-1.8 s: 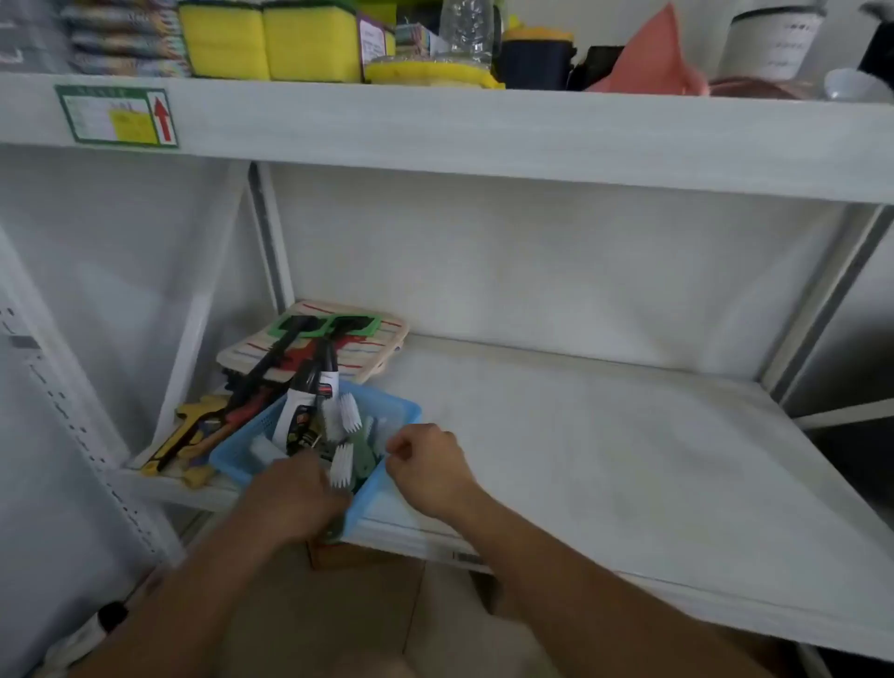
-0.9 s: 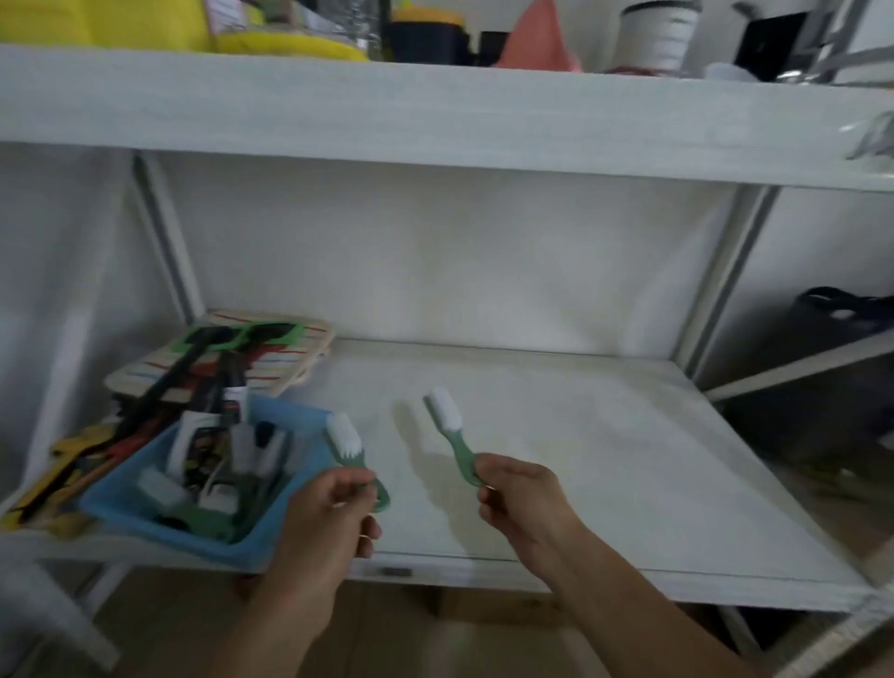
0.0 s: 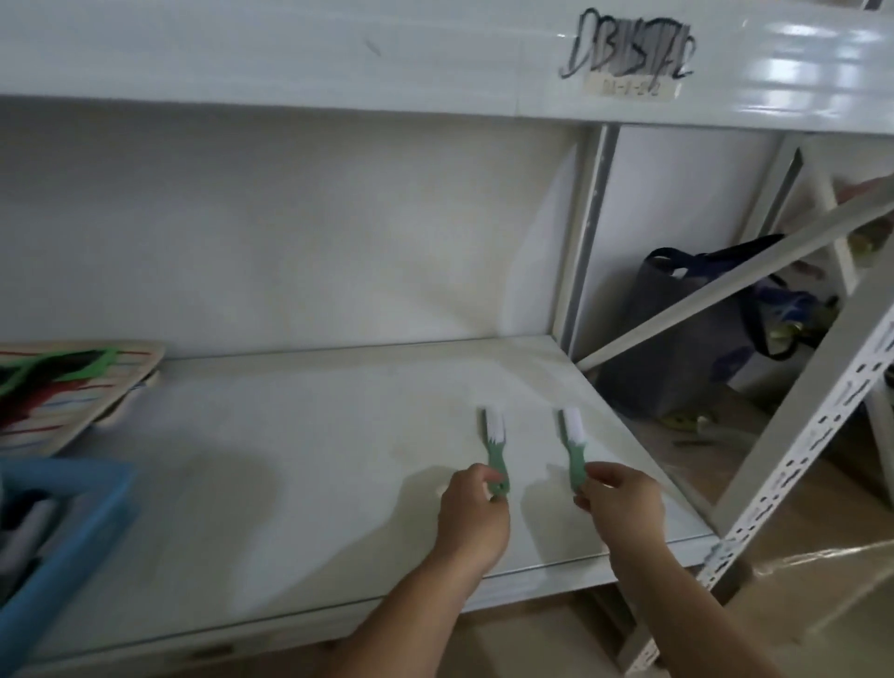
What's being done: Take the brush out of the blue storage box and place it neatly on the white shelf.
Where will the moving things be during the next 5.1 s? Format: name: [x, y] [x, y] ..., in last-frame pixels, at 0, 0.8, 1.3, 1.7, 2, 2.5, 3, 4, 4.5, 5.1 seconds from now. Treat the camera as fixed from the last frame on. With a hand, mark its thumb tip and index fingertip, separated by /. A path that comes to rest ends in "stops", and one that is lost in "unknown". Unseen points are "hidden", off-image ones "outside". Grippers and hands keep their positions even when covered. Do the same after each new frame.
green brush with a label: hidden hidden outside outside outside [324, 458] [469, 464] [475, 473] stops
grey-blue brush with white bristles: outside outside outside outside [138, 448] [411, 455] [551, 477] [537, 462] stops
dark green brush with white bristles: hidden hidden hidden hidden hidden hidden hidden outside [26, 513] outside
left hand: [495, 495]/[504, 475] outside outside outside outside/[13, 476] [308, 482]/[318, 474] [460, 486]/[469, 479] outside outside outside
right hand: [592, 484]/[585, 469] outside/[15, 560] outside outside [119, 480]/[113, 479] [414, 479]/[405, 478] [565, 492]/[564, 482] [98, 526]/[92, 522] outside/[5, 564] [48, 524]/[38, 504]

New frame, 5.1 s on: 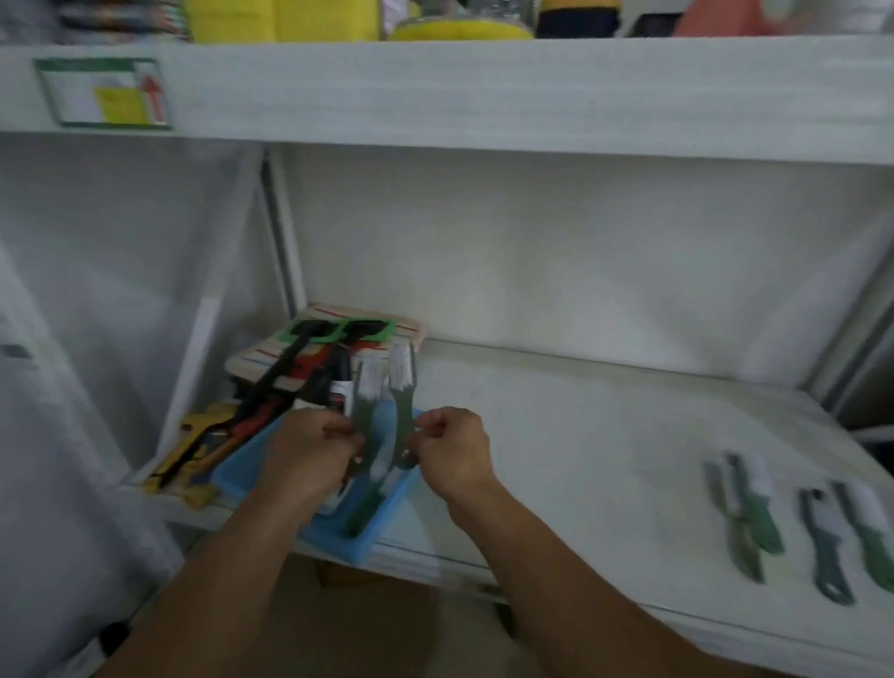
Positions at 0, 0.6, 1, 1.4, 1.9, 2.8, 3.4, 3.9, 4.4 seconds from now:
dark green brush with white bristles: [365, 410] [680, 516] [695, 510] [707, 518] stops
dark green brush with white bristles: [404, 401] outside outside stops
light green brush with white bristles: hidden hidden hidden hidden hidden hidden [328, 396] [607, 430] [677, 444]
light green brush with white bristles: [374, 496] [374, 496] [374, 496] [374, 496] [374, 496] [367, 503] [368, 425] [766, 452] [782, 467]
left hand: [363, 439]/[366, 438] [686, 542]/[691, 534] [691, 529]/[707, 544] [572, 460]/[583, 464] [332, 474]/[333, 497] [342, 477]/[334, 471] [306, 416]/[317, 436] [613, 452]/[630, 460] [695, 466]/[711, 473]
right hand: [418, 449]/[413, 432] outside outside [786, 527]/[766, 510] [403, 459]/[392, 457] [359, 490]/[376, 455] [363, 427]/[387, 425] [795, 478]/[793, 479] [809, 507]/[795, 492]

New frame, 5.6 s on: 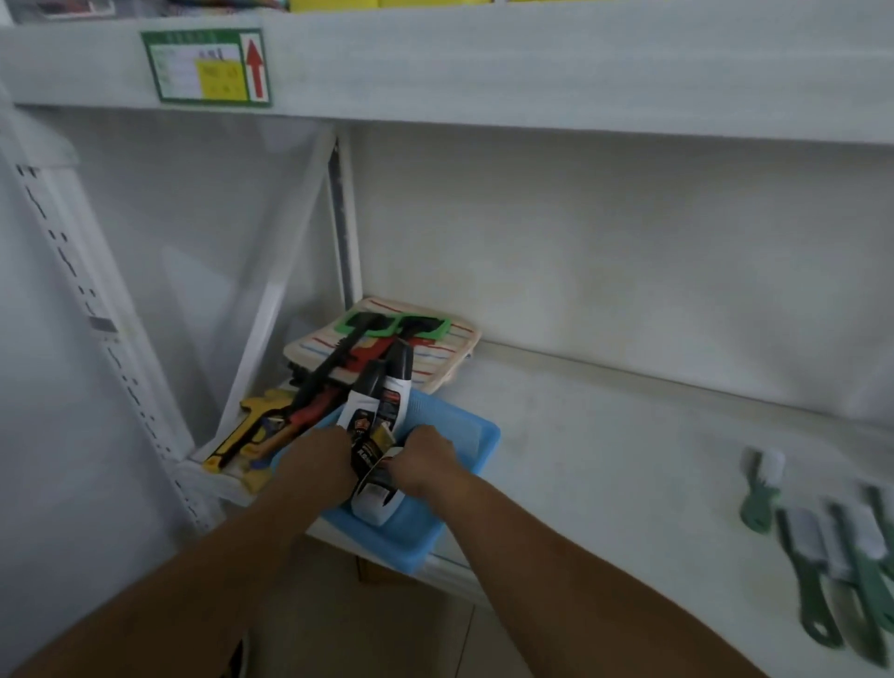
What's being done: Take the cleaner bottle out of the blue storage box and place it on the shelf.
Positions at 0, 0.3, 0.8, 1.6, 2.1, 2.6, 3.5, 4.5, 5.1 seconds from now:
yellow and black tube: [370, 449] [371, 448] [372, 427] [672, 508] [662, 507] stops
white cleaner bottle with black cap: [380, 492] [387, 486] [405, 436] [762, 526] [763, 537] stops
white cleaner bottle with black cap: [362, 401] [362, 401] [362, 401] [362, 401] [362, 401] [366, 390] [358, 399] [641, 429] [637, 431]
white cleaner bottle with black cap: [395, 386] [395, 386] [395, 386] [395, 386] [395, 386] [395, 386] [400, 395] [740, 430] [728, 445]
left hand: [349, 459]/[338, 457] [369, 467]/[350, 468] [372, 450]/[365, 452] [669, 536]/[664, 509] [605, 523]/[607, 478] [371, 415]/[355, 401] [368, 398]/[363, 390] [649, 447]/[641, 412] [600, 425]/[603, 387]
right hand: [390, 466]/[404, 454] [375, 476]/[408, 459] [390, 442]/[403, 433] [744, 557]/[747, 512] [744, 500]/[779, 444] [485, 396]/[495, 364] [393, 392]/[408, 381] [736, 440]/[747, 418] [791, 451]/[785, 411]

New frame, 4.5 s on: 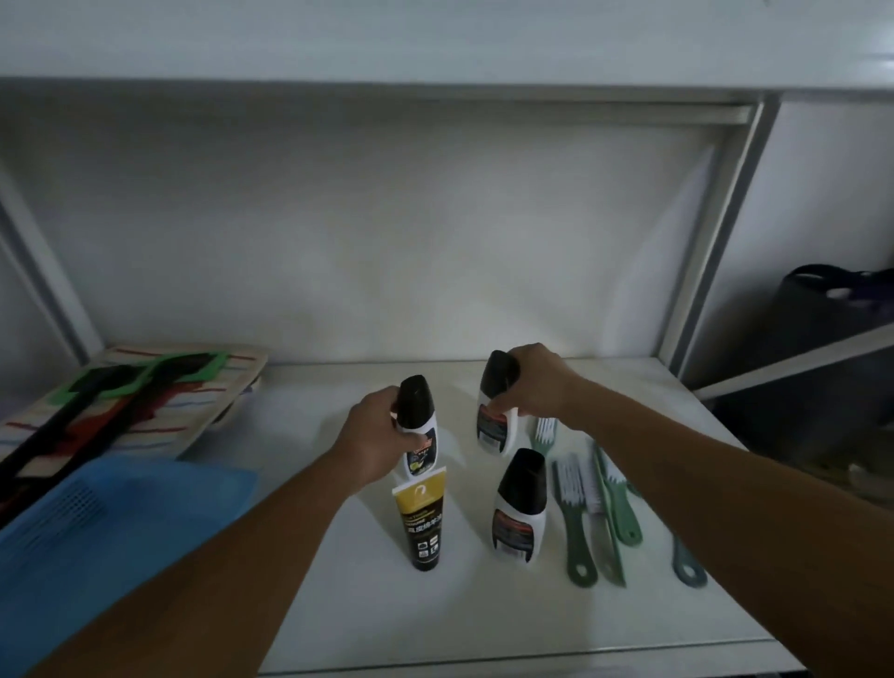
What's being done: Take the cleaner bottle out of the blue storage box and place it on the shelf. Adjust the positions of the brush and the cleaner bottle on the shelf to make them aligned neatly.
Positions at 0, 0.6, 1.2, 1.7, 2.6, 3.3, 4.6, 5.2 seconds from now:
light green brush with white bristles: [617, 492] [617, 492] [617, 492] [617, 492] [617, 461] [625, 439] [635, 441] [635, 441]
light green brush with white bristles: [715, 490] [715, 490] [715, 490] [715, 490] [715, 490] [715, 490] [715, 490] [737, 497]
green brush with a label: [605, 514] [605, 514] [605, 514] [624, 511] [607, 495] [605, 513] [634, 506] [625, 496]
grey-blue brush with white bristles: [683, 552] [683, 552] [683, 552] [711, 519] [709, 569] [709, 569] [694, 549] [698, 549]
dark green brush with white bristles: [574, 519] [574, 519] [574, 519] [574, 519] [574, 519] [574, 519] [612, 532] [611, 506]
left hand: [422, 445]/[413, 409] [368, 438]/[366, 395] [641, 540]/[639, 523] [682, 582]/[665, 558] [668, 632]/[642, 563] [620, 623]/[601, 612] [650, 599]/[648, 598] [674, 553]/[667, 530]
right hand: [489, 416]/[500, 390] [533, 413]/[528, 374] [751, 540]/[737, 524] [708, 571]/[713, 561] [631, 452]/[630, 440] [646, 454]/[644, 452] [733, 595]/[703, 569] [745, 553]/[723, 528]

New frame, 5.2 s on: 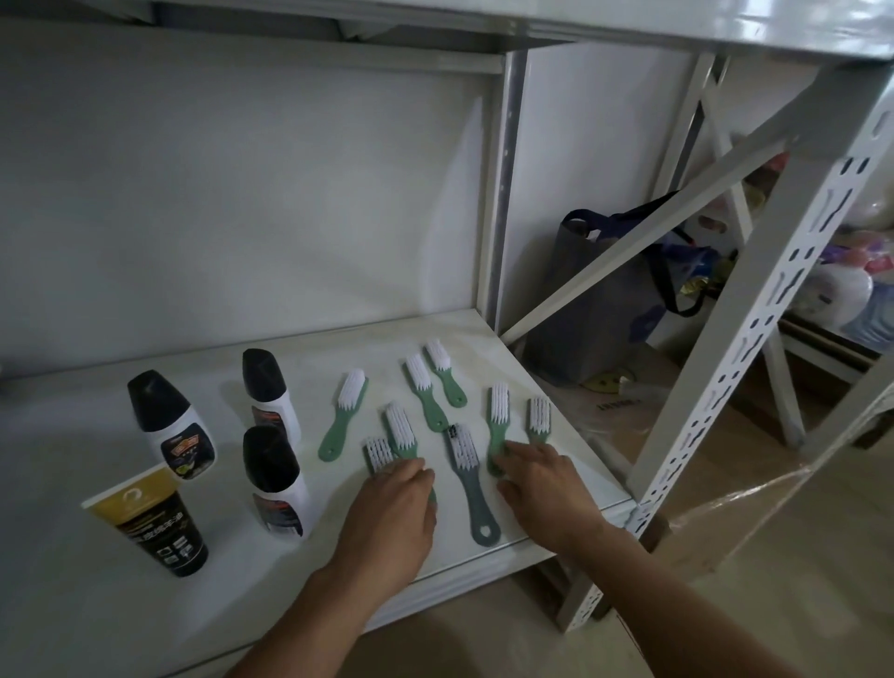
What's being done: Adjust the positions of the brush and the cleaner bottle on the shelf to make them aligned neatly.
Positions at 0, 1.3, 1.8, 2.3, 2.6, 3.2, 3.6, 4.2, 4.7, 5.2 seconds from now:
light green brush with white bristles: [426, 393] [426, 393] [426, 393] [420, 382] [404, 374] [403, 373] [403, 373] [403, 373] [402, 382] [402, 382]
light green brush with white bristles: [499, 426] [517, 420] stops
green brush with a label: [407, 447] [433, 485] stops
dark green brush with white bristles: [381, 461] [395, 490] stops
dark green brush with white bristles: [539, 424] [527, 388] [468, 355] [470, 362] [470, 362] [468, 360] [460, 350] [460, 350] [468, 361] [470, 370]
light green brush with white bristles: [342, 415] [347, 406] [349, 378] [354, 377] [355, 380] [355, 378] [355, 378] [355, 378] [353, 373] [357, 392]
left hand: [434, 491]/[438, 470] [394, 411]/[397, 410] [363, 398]/[351, 390] [371, 411]/[369, 406] [363, 422]/[360, 421] [394, 405]/[404, 391] [407, 410]/[402, 414] [412, 416]/[405, 410] [362, 397]/[359, 387] [367, 412]/[370, 403]
right hand: [503, 474]/[492, 456] [535, 411]/[526, 418] [484, 382]/[478, 380] [421, 406]/[425, 386] [414, 398]/[413, 383] [482, 380]/[477, 378] [454, 385]/[455, 379] [446, 385]/[446, 384] [484, 380]/[484, 376] [500, 377]/[504, 365]

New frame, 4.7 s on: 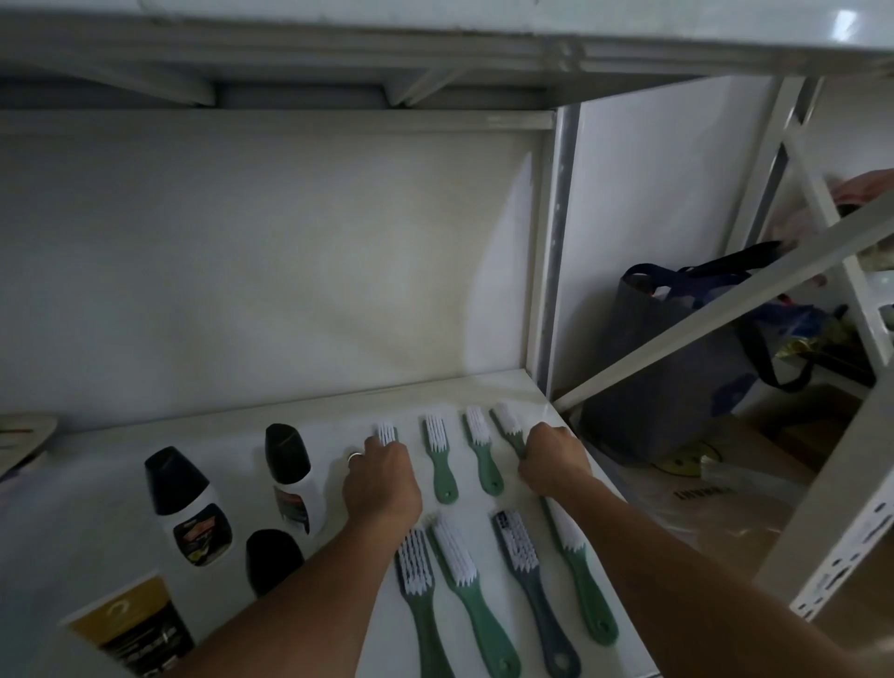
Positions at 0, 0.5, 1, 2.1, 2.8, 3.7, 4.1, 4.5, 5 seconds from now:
light green brush with white bristles: [577, 563] [577, 563] [587, 607] [576, 585] [579, 580] [573, 568] stops
dark green brush with white bristles: [422, 603] [422, 603] [423, 619] [413, 568] [420, 604] [419, 605] outside stops
light green brush with white bristles: [387, 446] [390, 466] stops
white cleaner bottle with black cap: [275, 565] [275, 565] [275, 565] [275, 565] [275, 565] [275, 565] [275, 565] [275, 565] [293, 587]
left hand: [395, 474]/[393, 462] [398, 498]/[402, 485] [439, 609]/[406, 551] [518, 659]/[488, 582] [470, 676]/[445, 598] [474, 669]/[451, 595] outside/[208, 663] outside/[53, 642] [159, 676]/[171, 631]
right hand: [535, 459]/[534, 454] [554, 460]/[558, 444] [567, 568]/[575, 563] [543, 613]/[534, 600] [579, 603]/[585, 607] [582, 600]/[587, 587] [629, 522]/[614, 488] [339, 608]/[357, 536] [279, 657]/[286, 614]

